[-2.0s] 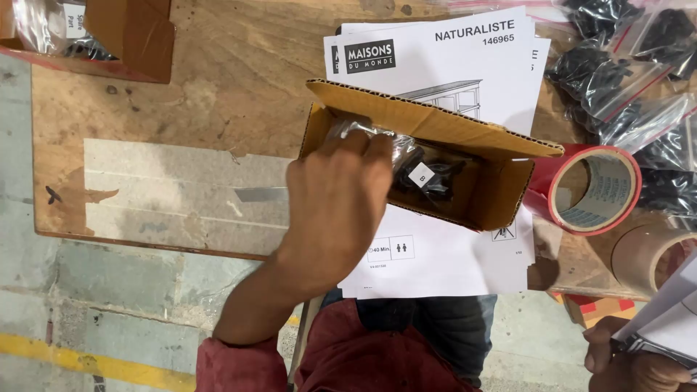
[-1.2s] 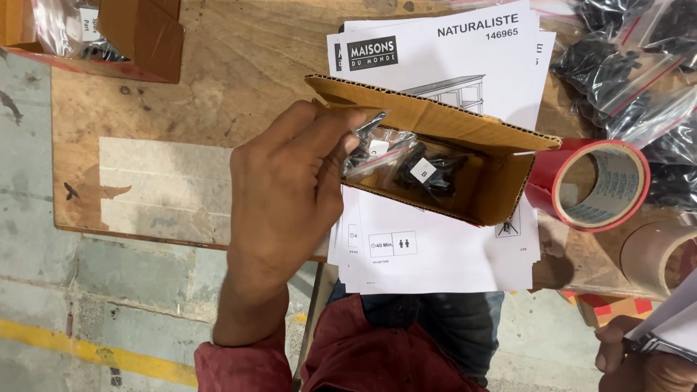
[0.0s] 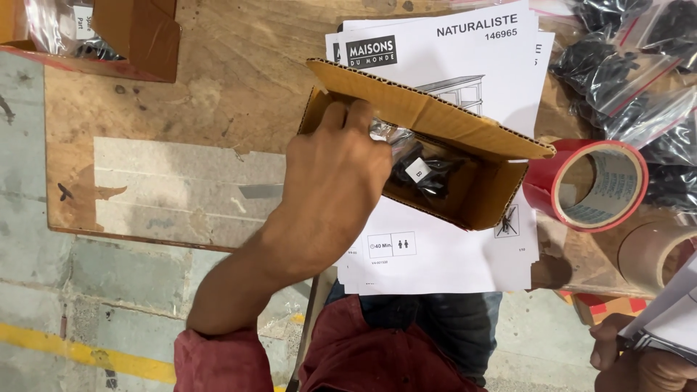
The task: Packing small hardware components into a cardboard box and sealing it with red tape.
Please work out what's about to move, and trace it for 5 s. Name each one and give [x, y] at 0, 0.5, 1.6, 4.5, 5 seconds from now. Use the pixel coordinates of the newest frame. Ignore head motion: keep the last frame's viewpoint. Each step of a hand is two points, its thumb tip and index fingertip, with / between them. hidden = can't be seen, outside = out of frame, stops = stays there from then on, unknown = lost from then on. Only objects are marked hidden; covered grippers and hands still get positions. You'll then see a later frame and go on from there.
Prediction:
clear bag of metal hardware: [386, 135] [369, 124] [380, 134] [404, 143] [393, 145]
left hand: [365, 152]/[362, 153] [336, 154]/[346, 123] [390, 168]/[389, 130] [436, 198]/[444, 147] [441, 251]/[421, 176]
right hand: [690, 340]/[631, 336] [653, 331]/[615, 336] [641, 319]/[614, 337] unknown

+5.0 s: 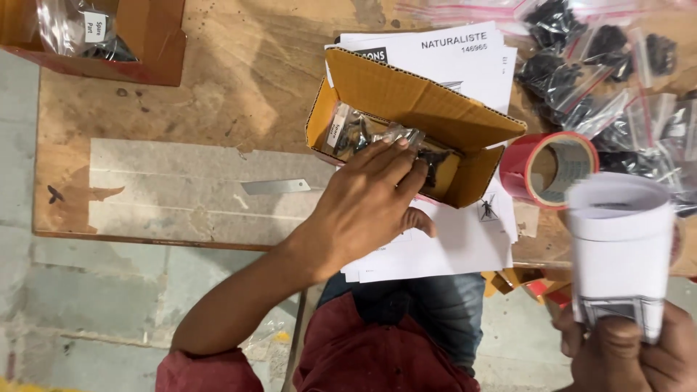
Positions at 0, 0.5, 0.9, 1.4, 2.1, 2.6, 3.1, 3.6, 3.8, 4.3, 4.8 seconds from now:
brown cardboard box with lid: [409, 131] [409, 131] [405, 112] [429, 115] [420, 118] [417, 118] [412, 114] [407, 110] [405, 107] [409, 114] [404, 115]
rolled instruction manual: [619, 256] [386, 139] [382, 135] [391, 144] [401, 146] [401, 145] [397, 142] [405, 141] [409, 141] stops
left hand: [439, 228]/[419, 166] [310, 150]/[265, 100] [329, 145]/[291, 85] [344, 166]/[351, 137] [384, 184]/[390, 155] [391, 185]/[391, 161] [394, 183]/[391, 160] [401, 177]/[403, 162] [407, 175]/[408, 161] [413, 183]/[415, 150] [404, 181]/[405, 145]
right hand: [617, 313]/[598, 306] [427, 160]/[428, 148] [415, 131]/[431, 160] [447, 159]/[459, 138] [452, 192]/[461, 173] [475, 171]/[508, 128] [418, 189]/[444, 137] [438, 187]/[448, 142] [435, 181]/[456, 135] [547, 242]/[563, 224] [505, 178]/[516, 155]

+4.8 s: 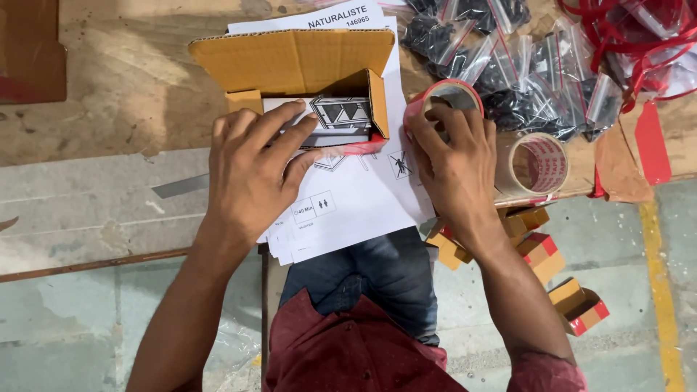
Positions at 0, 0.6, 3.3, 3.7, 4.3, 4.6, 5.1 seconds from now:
brown cardboard box with lid: [300, 93] [308, 110] stops
red tape roll: [444, 111] [465, 200] [476, 237] stops
piece of red tape: hidden hidden hidden outside [445, 273] [429, 287] [400, 278]
left hand: [319, 155]/[310, 121] [410, 242]/[403, 206] unknown
right hand: [412, 140]/[412, 114] [503, 226]/[506, 214] [489, 225]/[485, 205] [480, 218]/[492, 199] [485, 228]/[514, 211] [456, 297]/[480, 248] [405, 297]/[420, 306]

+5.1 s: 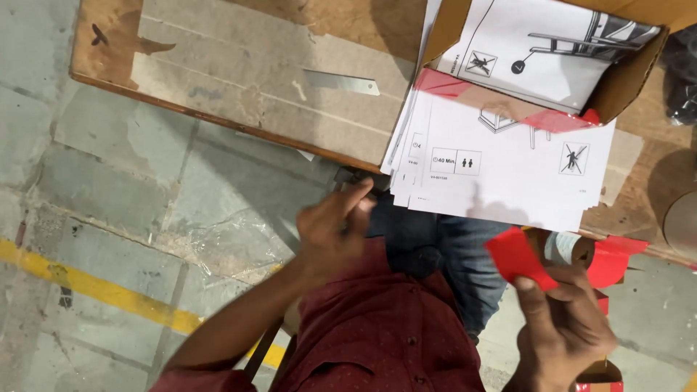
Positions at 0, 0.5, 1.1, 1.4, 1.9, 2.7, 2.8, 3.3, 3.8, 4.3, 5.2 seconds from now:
brown cardboard box with lid: [539, 60] [539, 60] [539, 60] [539, 60] [539, 60] [563, 26] [562, 27] [554, 32] [553, 33] [552, 37] [558, 47]
piece of red tape: [518, 258] [537, 285] [573, 303] [633, 283] [593, 129] [590, 111] [590, 110] [581, 105] [581, 102] [589, 102] [603, 102]
red ribbon: hidden [373, 165] [387, 197] [412, 170] [433, 161] [437, 163] [437, 162] [438, 164] [518, 125] [406, 171] [395, 175]
left hand: [369, 208]/[376, 189] [385, 188]/[383, 191] [433, 241]/[439, 236] [570, 150]/[575, 140] [559, 109]/[533, 110] [557, 112]/[536, 110] [558, 114]/[537, 108] [559, 117]/[538, 111] [559, 122]/[534, 109] [567, 91]/[601, 51] [557, 96]/[596, 70]
right hand: [517, 279]/[528, 293] [531, 301]/[538, 316] [570, 325]/[580, 333] [642, 291]/[664, 281] [624, 143]/[643, 114] [600, 117]/[624, 92] [596, 116]/[623, 94] [598, 110]/[623, 96] [594, 114]/[622, 93] [597, 108]/[625, 89] [660, 107]/[663, 60]

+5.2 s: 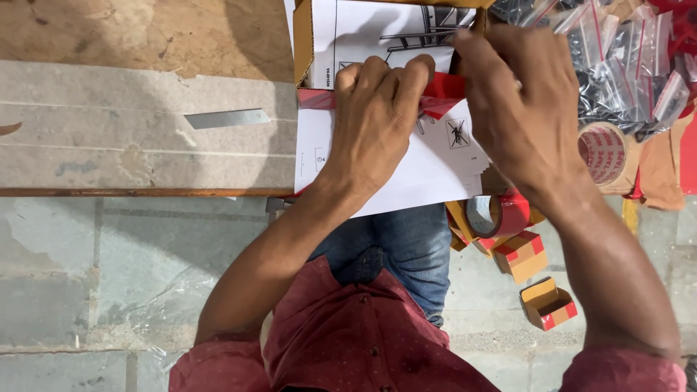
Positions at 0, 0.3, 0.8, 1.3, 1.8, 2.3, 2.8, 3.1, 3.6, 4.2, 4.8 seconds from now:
brown cardboard box with lid: [390, 52] [392, 52] [386, 52] [393, 51] [402, 55] [402, 43] [407, 37] [396, 30] [391, 35] [397, 50] [393, 60]
rolled instruction manual: [390, 35] [390, 35] [390, 35] [390, 35] [390, 35] [390, 35] [405, 64] [406, 61] [389, 65] stops
piece of red tape: [444, 89] [435, 87] [435, 96] [435, 97] [434, 103] [426, 108] stops
red ribbon: [298, 194] [305, 189] [334, 167] [365, 143] [398, 118] [368, 144] stops
left hand: [408, 92]/[425, 66] [431, 102]/[444, 86] [419, 97]/[424, 86] [390, 107]/[423, 78] [390, 146]/[386, 123] [373, 90]/[371, 28] [377, 69]/[380, 60] [411, 117]/[405, 68] [381, 87]/[388, 61] [342, 60]/[344, 15] [366, 82]/[385, 58]
right hand: [480, 87]/[465, 51] [461, 109]/[453, 92] [455, 114]/[454, 106] [440, 123]/[449, 98] [445, 126]/[456, 99] [468, 92]/[507, 27] [436, 92]/[442, 65] [414, 102]/[432, 40] [431, 96]/[462, 36] [445, 87]/[475, 57] [440, 92]/[446, 53]

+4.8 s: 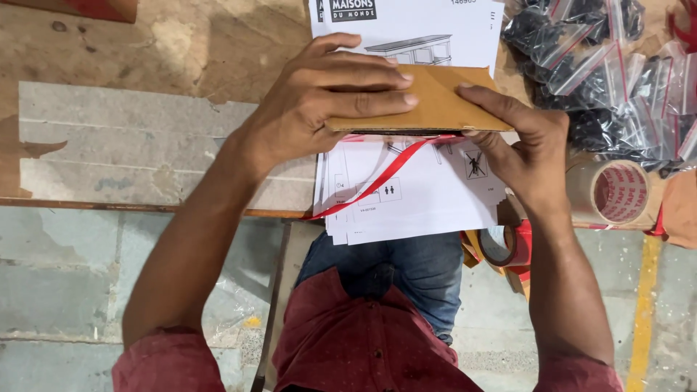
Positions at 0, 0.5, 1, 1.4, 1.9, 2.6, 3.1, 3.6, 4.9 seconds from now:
brown cardboard box with lid: [412, 103] [401, 84] [405, 79] [411, 92] [413, 104] [407, 96] [401, 98] [394, 105] [414, 96]
left hand: [383, 121]/[403, 104] [385, 82]/[416, 74] [394, 103]/[415, 95] [378, 145]/[393, 136] [385, 154]/[402, 131] [387, 147]/[407, 133] [392, 173]/[404, 126] [378, 155]/[396, 130] [420, 140]/[389, 128]
right hand: [460, 131]/[469, 91] [481, 72]/[484, 43] [490, 89]/[482, 60] [463, 106]/[469, 74] [462, 130]/[470, 99] [458, 124]/[470, 91] [457, 127]/[461, 95] [462, 137]/[459, 99] [528, 229]/[527, 221]

